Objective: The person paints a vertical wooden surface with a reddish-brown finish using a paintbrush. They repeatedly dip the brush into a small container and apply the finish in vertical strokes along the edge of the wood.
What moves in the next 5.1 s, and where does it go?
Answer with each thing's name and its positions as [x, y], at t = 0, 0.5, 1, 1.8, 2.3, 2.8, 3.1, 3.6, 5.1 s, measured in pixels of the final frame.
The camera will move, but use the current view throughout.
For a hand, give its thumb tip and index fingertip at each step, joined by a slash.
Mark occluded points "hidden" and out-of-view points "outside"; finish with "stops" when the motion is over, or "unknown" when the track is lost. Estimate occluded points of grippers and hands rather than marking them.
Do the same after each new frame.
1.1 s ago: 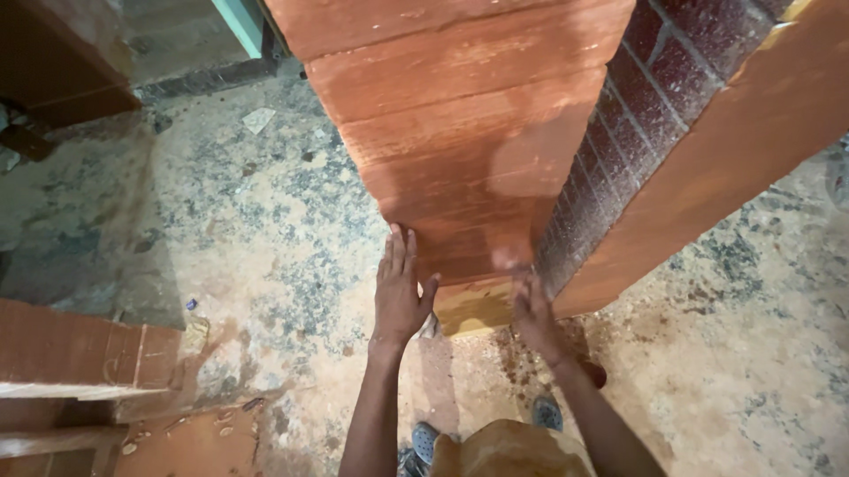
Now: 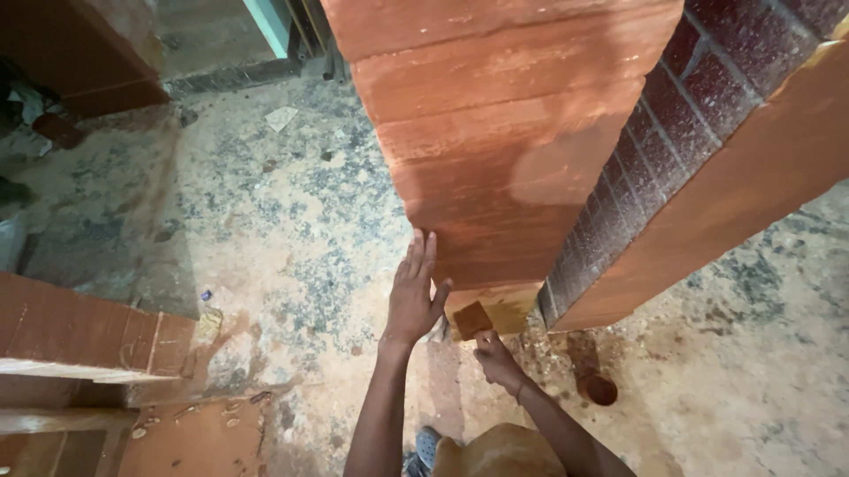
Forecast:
wide flat paintbrush: [475, 326] [474, 223] [502, 307] [572, 295] [806, 191] outside [768, 285] outside [599, 343]
left hand: [449, 280]/[429, 236] [426, 267]/[413, 231] [444, 275]/[427, 238] [530, 258]/[509, 214] [732, 233]/[714, 178] outside [831, 196]/[837, 143] [813, 201]/[815, 149] [536, 244]/[519, 223]
right hand: [474, 349]/[476, 336] [487, 297]/[485, 260] [502, 342]/[499, 320] [574, 329]/[589, 308] [808, 240]/[816, 219] outside [770, 311]/[773, 296] outside [599, 372]/[593, 356]

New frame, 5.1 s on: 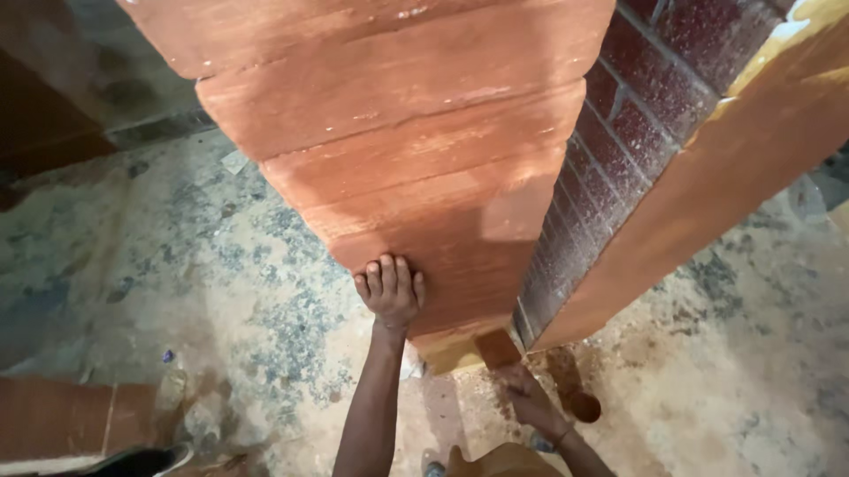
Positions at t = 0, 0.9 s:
wide flat paintbrush: [500, 355] [490, 322]
left hand: [418, 275]/[398, 258] [400, 253]/[379, 237]
right hand: [502, 384]/[496, 369] [498, 354]/[489, 342]

